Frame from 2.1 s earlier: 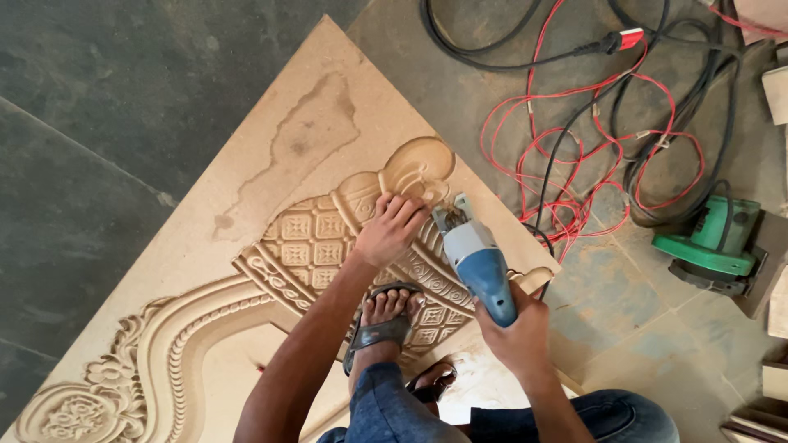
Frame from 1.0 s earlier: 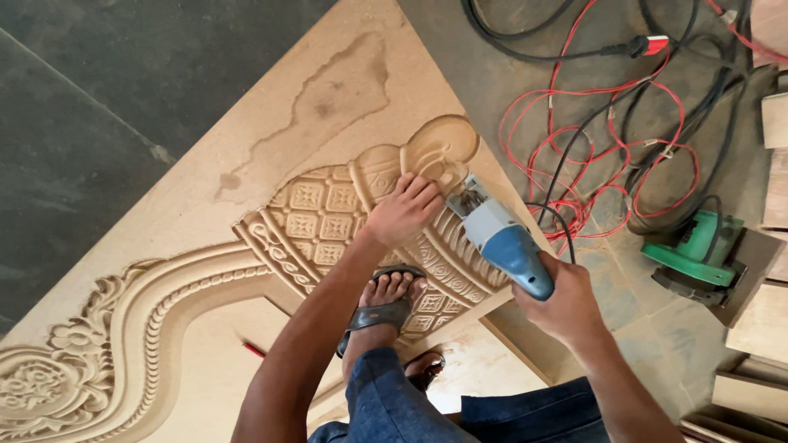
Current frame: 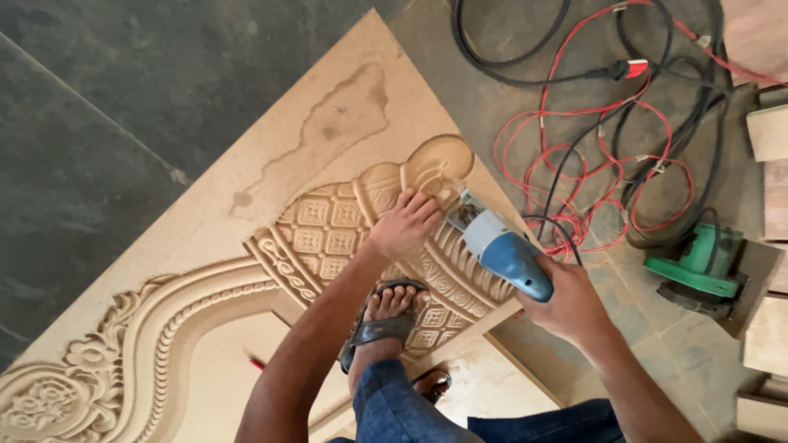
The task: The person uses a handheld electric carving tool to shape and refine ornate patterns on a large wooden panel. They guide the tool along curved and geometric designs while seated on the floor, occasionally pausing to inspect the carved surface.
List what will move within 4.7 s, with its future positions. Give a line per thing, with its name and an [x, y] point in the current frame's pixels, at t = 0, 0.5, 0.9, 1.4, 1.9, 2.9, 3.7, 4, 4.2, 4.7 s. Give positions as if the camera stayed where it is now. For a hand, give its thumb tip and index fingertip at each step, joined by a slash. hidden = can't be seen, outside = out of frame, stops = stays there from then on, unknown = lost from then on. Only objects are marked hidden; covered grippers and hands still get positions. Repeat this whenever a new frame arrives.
blue and grey electric jigsaw: [502, 247] [503, 243] [501, 242] [502, 241] [499, 237] [498, 233] [501, 228] [503, 227] [504, 227] [495, 234]
right hand: [519, 290]/[524, 267] [520, 283]/[526, 260] [521, 281]/[527, 261] [522, 282]/[528, 263] [521, 275]/[529, 256] [522, 272]/[527, 250] [528, 263]/[528, 241] [526, 261]/[526, 240] [532, 260]/[523, 232] [509, 273]/[523, 255]

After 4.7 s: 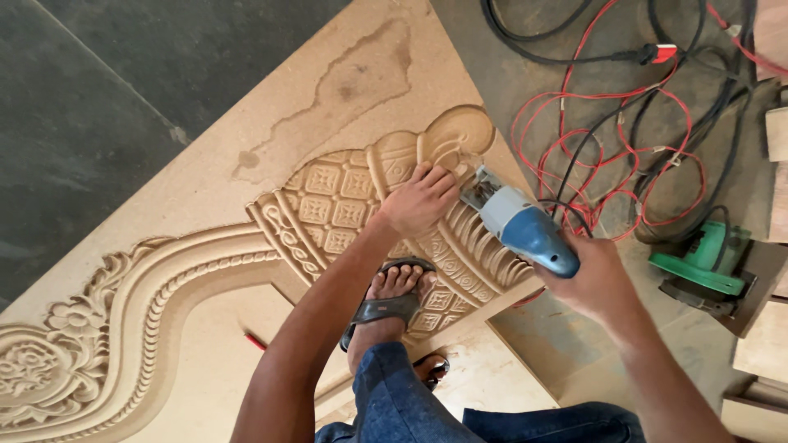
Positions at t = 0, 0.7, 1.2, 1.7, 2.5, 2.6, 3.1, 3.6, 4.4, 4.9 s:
blue and grey electric jigsaw: [520, 225] [518, 230] [520, 227] [517, 223] [511, 227] [511, 226] [505, 221] [498, 226] [486, 229] [483, 220]
left hand: [442, 211]/[452, 190] [440, 212]/[449, 195] [440, 215]/[450, 197] [435, 197]/[452, 178] [415, 184]/[430, 151] [413, 185]/[429, 151] [411, 178]/[427, 145] [407, 179]/[424, 146] [401, 178]/[415, 148] [394, 177]/[409, 143]
right hand: [534, 266]/[548, 248] [531, 270]/[545, 256] [536, 272]/[543, 247] [538, 263]/[544, 244] [529, 271]/[533, 253] [528, 271]/[533, 250] [514, 260]/[519, 240] [505, 267]/[506, 251] [491, 269]/[492, 259] [481, 258]/[484, 250]

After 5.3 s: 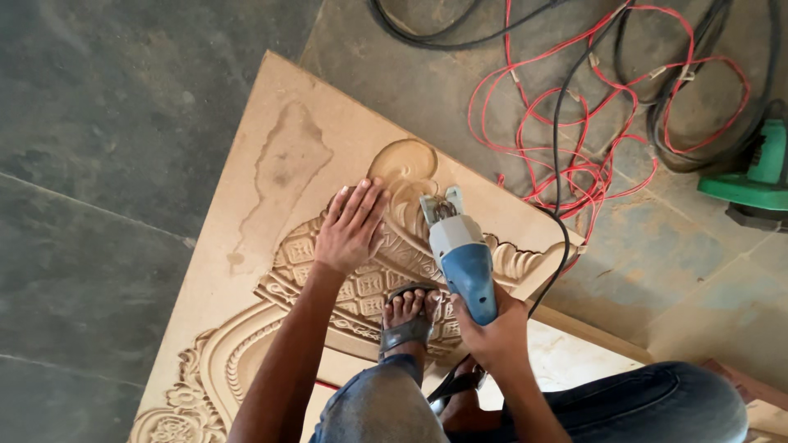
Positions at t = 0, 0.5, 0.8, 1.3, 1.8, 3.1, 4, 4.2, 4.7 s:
blue and grey electric jigsaw: [463, 256] [460, 254] [457, 255] [455, 253] [454, 253] [455, 249] [457, 243] stops
right hand: [455, 299]/[463, 286] [449, 296]/[454, 287] [444, 294]/[451, 292] [439, 291]/[447, 291] [438, 291]/[446, 290] [440, 288]/[452, 287] [450, 284]/[459, 275] stops

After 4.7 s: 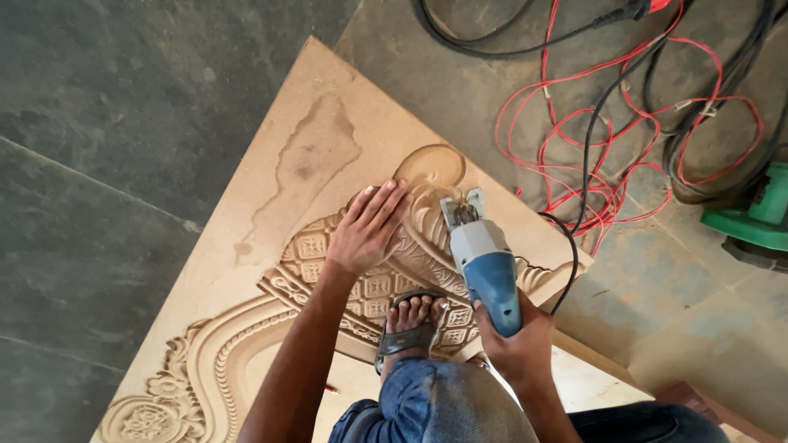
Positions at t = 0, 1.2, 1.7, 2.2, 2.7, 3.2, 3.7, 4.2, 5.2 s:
blue and grey electric jigsaw: [485, 262] [492, 249] [497, 243] [497, 241] [504, 239] [500, 234] [494, 231] [493, 243] [486, 247]
left hand: [401, 225]/[406, 192] [400, 218]/[406, 184] [400, 214]/[407, 181] [399, 215]/[406, 181] [398, 212]/[405, 179] [395, 210]/[401, 180] [396, 213]/[402, 179] [397, 219]/[403, 184] [393, 219]/[399, 186]
right hand: [479, 305]/[487, 293] [500, 292]/[508, 283] [511, 292]/[524, 279] [515, 285]/[527, 270] [522, 279]/[532, 260] [522, 271]/[529, 249] [512, 277]/[521, 258] [505, 291]/[512, 273] [491, 294]/[496, 274]

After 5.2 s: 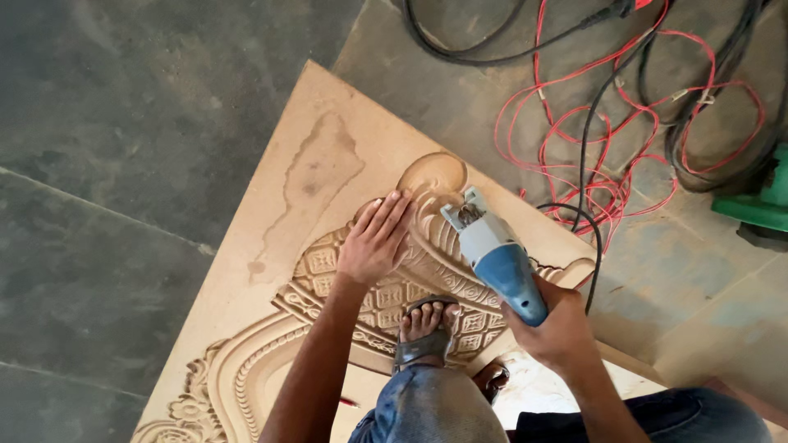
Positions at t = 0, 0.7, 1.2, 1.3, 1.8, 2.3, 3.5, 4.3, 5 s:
blue and grey electric jigsaw: [499, 257] [491, 255] [485, 257] [483, 256] [480, 258] [480, 258] [476, 247] [470, 250] [468, 242]
left hand: [406, 233]/[411, 201] [403, 233]/[408, 198] [403, 227]/[408, 196] [403, 227]/[406, 195] [401, 231]/[405, 199] [400, 230]/[405, 199] [397, 230]/[401, 196] [392, 233]/[397, 198] [392, 230]/[395, 194]
right hand: [506, 303]/[510, 283] [487, 301]/[492, 292] [473, 297]/[479, 296] [470, 297]/[477, 297] [465, 300]/[470, 299] [466, 302]/[468, 300] [458, 285]/[467, 283] [456, 292]/[466, 290] [455, 281]/[465, 272]

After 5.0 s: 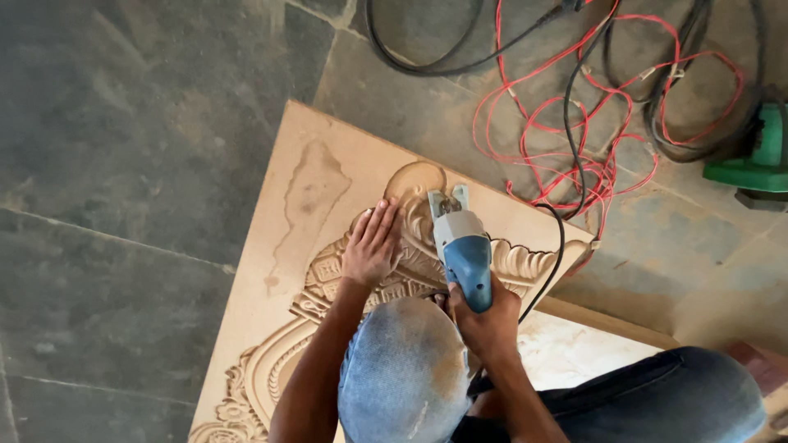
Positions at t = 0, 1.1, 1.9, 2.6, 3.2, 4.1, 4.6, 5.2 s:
blue and grey electric jigsaw: [464, 249] [474, 240] [479, 235] [478, 229] [477, 224] [480, 220] [473, 218] [470, 219]
left hand: [400, 240]/[398, 208] [403, 233]/[402, 203] [404, 233]/[403, 202] [404, 230]/[404, 197] [403, 227]/[403, 196] stops
right hand: [454, 286]/[464, 276] [475, 280]/[479, 273] [487, 275]/[492, 264] [489, 268]/[497, 258] [493, 268]/[501, 255] [497, 257]/[506, 242] [487, 262]/[492, 241] [483, 262]/[490, 242]

